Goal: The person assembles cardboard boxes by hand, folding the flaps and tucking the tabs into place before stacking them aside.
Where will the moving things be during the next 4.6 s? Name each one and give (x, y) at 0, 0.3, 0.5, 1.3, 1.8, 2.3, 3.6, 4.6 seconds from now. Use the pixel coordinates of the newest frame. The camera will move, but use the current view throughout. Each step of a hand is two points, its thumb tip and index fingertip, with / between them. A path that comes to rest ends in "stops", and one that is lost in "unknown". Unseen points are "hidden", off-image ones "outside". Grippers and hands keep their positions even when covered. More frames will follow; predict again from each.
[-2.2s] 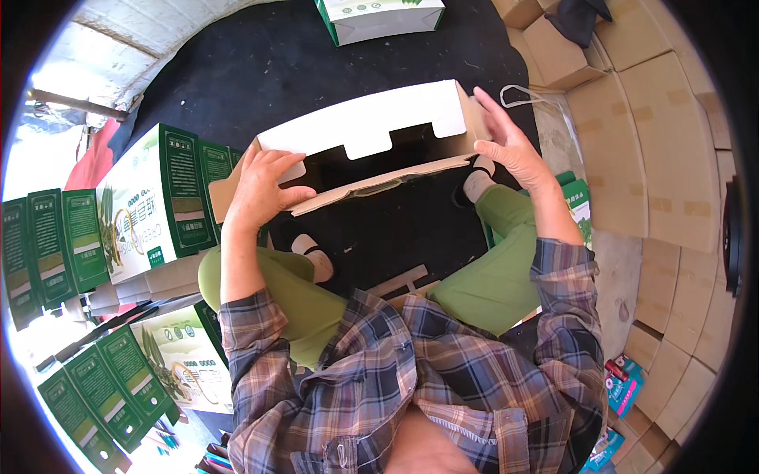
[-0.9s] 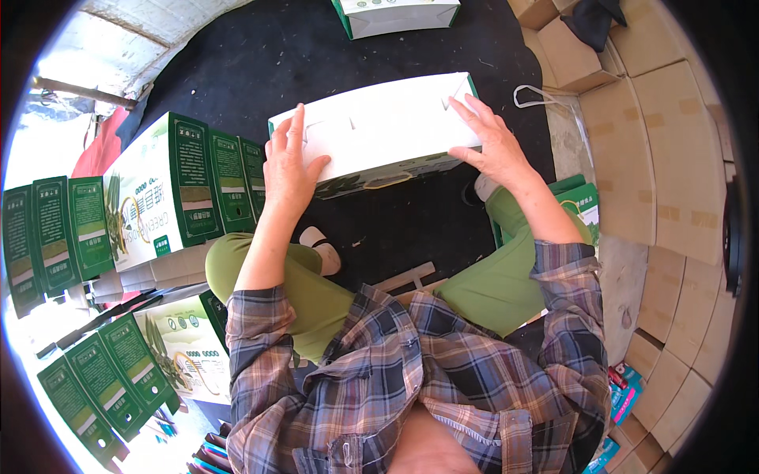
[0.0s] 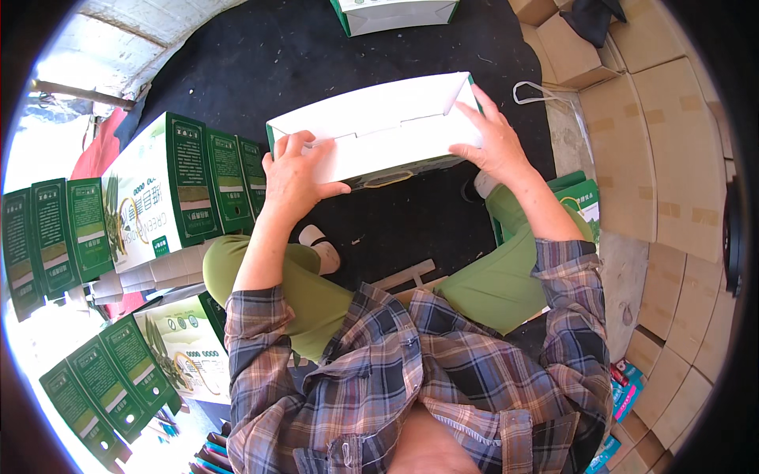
green and white carton with rope handles: (374, 130) (381, 157) (388, 155) (379, 129) (388, 143) stops
left hand: (339, 182)/(329, 137) (253, 129)/(257, 128) (270, 130)/(291, 138) (279, 147)/(290, 148) (288, 135)/(297, 138) (314, 147)/(301, 132) (321, 162)/(322, 140) (343, 187)/(346, 144)
right hand: (453, 137)/(457, 104) (484, 109)/(475, 116) (479, 122)/(471, 133) (480, 128)/(472, 125) (487, 135)/(481, 130) (474, 127)/(469, 118) (473, 144)/(466, 122) (471, 158)/(461, 131)

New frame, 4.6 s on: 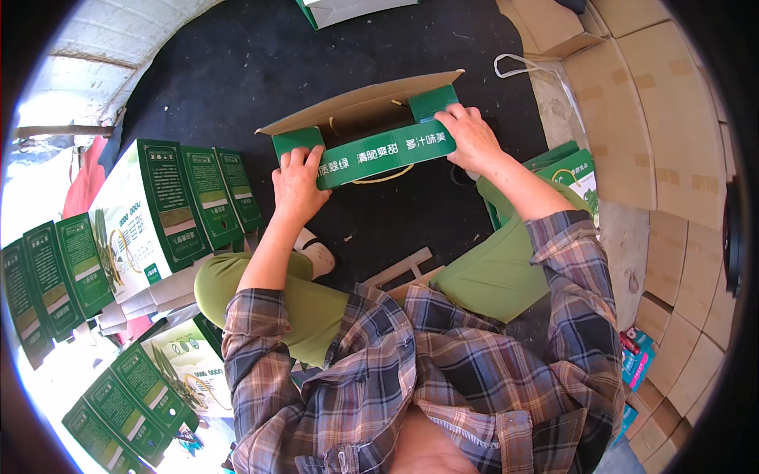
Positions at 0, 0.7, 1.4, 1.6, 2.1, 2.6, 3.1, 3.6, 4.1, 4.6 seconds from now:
green and white carton with rope handles: (368, 136) (383, 126) (307, 48) (203, 161) (173, 404) (194, 401) (192, 403) (223, 396) stops
left hand: (324, 188)/(320, 144) (353, 175)/(344, 136) (220, 135)/(210, 115) (107, 284)/(113, 266) (192, 447)/(182, 429) (210, 442)/(203, 424) (209, 446)/(206, 428) (174, 437)/(163, 455) (347, 246)/(348, 225) (349, 243)/(350, 225)
right hand: (453, 141)/(439, 114) (454, 151)/(435, 104) (496, 48)/(492, 33) (461, 60)/(454, 41) (423, 82)/(413, 60) (417, 95)/(405, 72) (406, 106)/(395, 82) (401, 102)/(393, 77) (538, 58)/(535, 41) (513, 240)/(510, 239)

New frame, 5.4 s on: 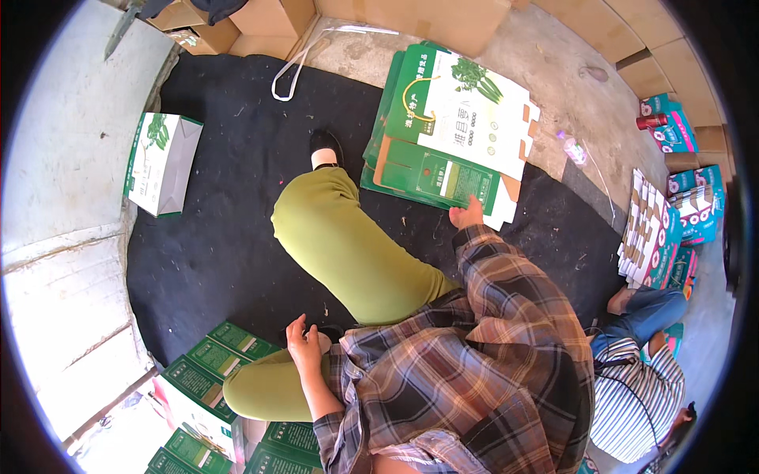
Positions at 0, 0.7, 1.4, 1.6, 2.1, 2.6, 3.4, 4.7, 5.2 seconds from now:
green and white carton with rope handles: (460, 128) (461, 142) (236, 97) (156, 139) (163, 263) (197, 281) (209, 285) (224, 271) (229, 263)
left hand: (314, 326)/(304, 313) (314, 322)/(305, 309) (254, 332)/(247, 323) (217, 350)/(209, 341) (169, 395)/(169, 378) (174, 385)/(171, 369) (179, 374)/(177, 368) (209, 332)/(180, 328) (204, 322)/(186, 311)
right hand: (469, 188)/(463, 189) (482, 153)/(479, 154) (274, 105)/(269, 103) (195, 132)/(189, 124) (161, 196)/(150, 190) (182, 159)/(181, 129) (223, 150)/(217, 89) (205, 174)/(187, 158) (205, 179)/(185, 160)

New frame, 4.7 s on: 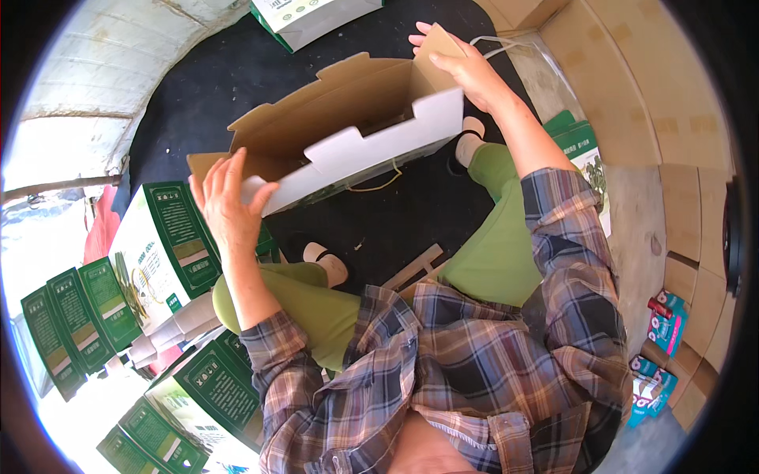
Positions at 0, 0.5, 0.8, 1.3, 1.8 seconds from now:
left hand: (269, 178)/(242, 147) (261, 165)/(253, 138) (283, 156)/(266, 123) (286, 162)/(271, 127) (246, 173)/(221, 153)
right hand: (430, 52)/(418, 24) (419, 53)/(412, 23) (418, 57)/(411, 22) (411, 93)/(387, 71) (413, 88)/(380, 53)

